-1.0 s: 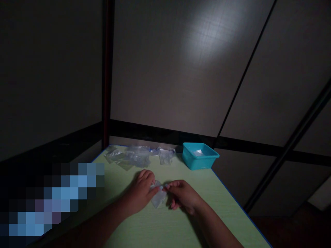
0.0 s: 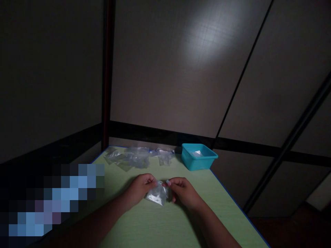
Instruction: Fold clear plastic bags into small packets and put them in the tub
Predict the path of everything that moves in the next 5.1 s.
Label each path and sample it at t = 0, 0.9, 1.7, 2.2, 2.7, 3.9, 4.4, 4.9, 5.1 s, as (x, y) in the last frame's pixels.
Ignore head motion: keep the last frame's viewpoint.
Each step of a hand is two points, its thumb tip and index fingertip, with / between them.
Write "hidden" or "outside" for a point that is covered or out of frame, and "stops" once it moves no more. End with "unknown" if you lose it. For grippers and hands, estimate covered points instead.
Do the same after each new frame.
small folded clear plastic bag: (158, 194) (156, 195) (159, 186) (160, 186) (161, 185) (162, 186) (161, 186) (158, 194) (158, 195)
right hand: (168, 182)/(166, 191) (166, 185)/(165, 195) (167, 183)/(164, 184) (166, 183)/(168, 190) (168, 182)/(169, 189) (168, 182)/(168, 188) (167, 183)/(168, 190) (164, 190)/(166, 196) (164, 190)/(166, 198)

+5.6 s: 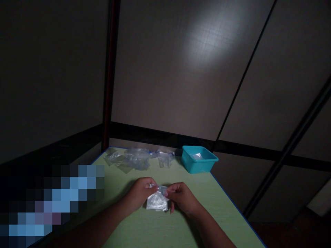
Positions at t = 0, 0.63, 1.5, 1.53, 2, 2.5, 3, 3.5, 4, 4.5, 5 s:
small folded clear plastic bag: (158, 198) (157, 197) (158, 196) (158, 196) (163, 186) (164, 185) (166, 185) (166, 184) (161, 193) (159, 197) (159, 197)
right hand: (164, 193)/(165, 200) (164, 193)/(166, 201) (164, 195)/(167, 202) (164, 194)/(168, 201) (169, 184)/(171, 190) (170, 182)/(172, 188) (171, 182)/(173, 187) (172, 180)/(173, 186) (166, 188)/(168, 193) (165, 192)/(167, 197) (164, 192)/(166, 200)

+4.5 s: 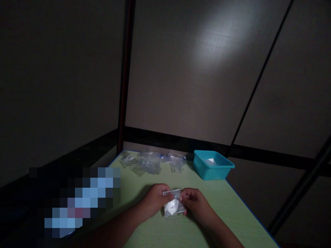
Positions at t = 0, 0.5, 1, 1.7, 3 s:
small folded clear plastic bag: (173, 203) (173, 203) (173, 204) (173, 203) (197, 179)
left hand: (177, 195)/(170, 199) (174, 198)/(171, 200) (173, 197)/(170, 200) (174, 192)/(170, 198) (173, 189)/(171, 196)
right hand: (179, 198)/(181, 204) (178, 199)/(180, 207) (177, 199)/(180, 207) (178, 198)/(180, 202) (204, 178)/(204, 181)

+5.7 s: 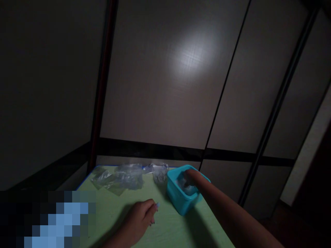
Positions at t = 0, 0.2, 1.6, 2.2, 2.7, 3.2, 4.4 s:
small folded clear plastic bag: (185, 184) (187, 185) hidden hidden (190, 169) stops
turquoise plastic tub: (186, 189) (185, 189) (190, 173) stops
long clear plastic bag: (159, 176) (159, 176) (159, 176) (159, 176) (160, 175) hidden (159, 195)
left hand: (157, 205)/(156, 217) (157, 207)/(156, 216) (154, 211)/(153, 208) (154, 211)/(153, 203) (151, 207)/(149, 197) (150, 199)/(148, 184) (152, 207)/(155, 185)
right hand: (187, 189)/(184, 180) (186, 180)/(185, 175) (190, 177)/(189, 175) (181, 170)/(179, 162) (155, 190)/(157, 180) unknown

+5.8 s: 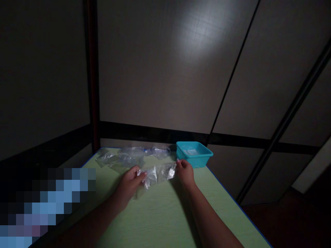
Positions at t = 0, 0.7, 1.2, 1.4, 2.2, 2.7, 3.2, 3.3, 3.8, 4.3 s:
long clear plastic bag: (156, 175) (156, 187) (149, 192) (145, 193) (150, 194) (150, 185) (151, 182) (148, 191) (148, 204) (149, 193)
left hand: (148, 172)/(141, 178) (157, 197)/(157, 176) (153, 183)/(150, 189) (150, 179)/(147, 186) (158, 196)/(156, 187) (152, 177)/(149, 181) (142, 168)/(141, 172) (144, 170)/(142, 173) (149, 175)/(150, 177) (140, 166)/(136, 166)

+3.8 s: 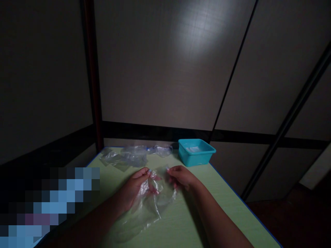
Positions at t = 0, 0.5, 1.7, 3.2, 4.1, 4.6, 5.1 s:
long clear plastic bag: (152, 200) (152, 190) (155, 189) hidden (154, 189) stops
left hand: (152, 172)/(152, 174) (142, 164)/(138, 164) (158, 195)/(159, 176) unknown
right hand: (167, 168)/(169, 176) (174, 168)/(176, 172) (177, 169)/(178, 171) unknown

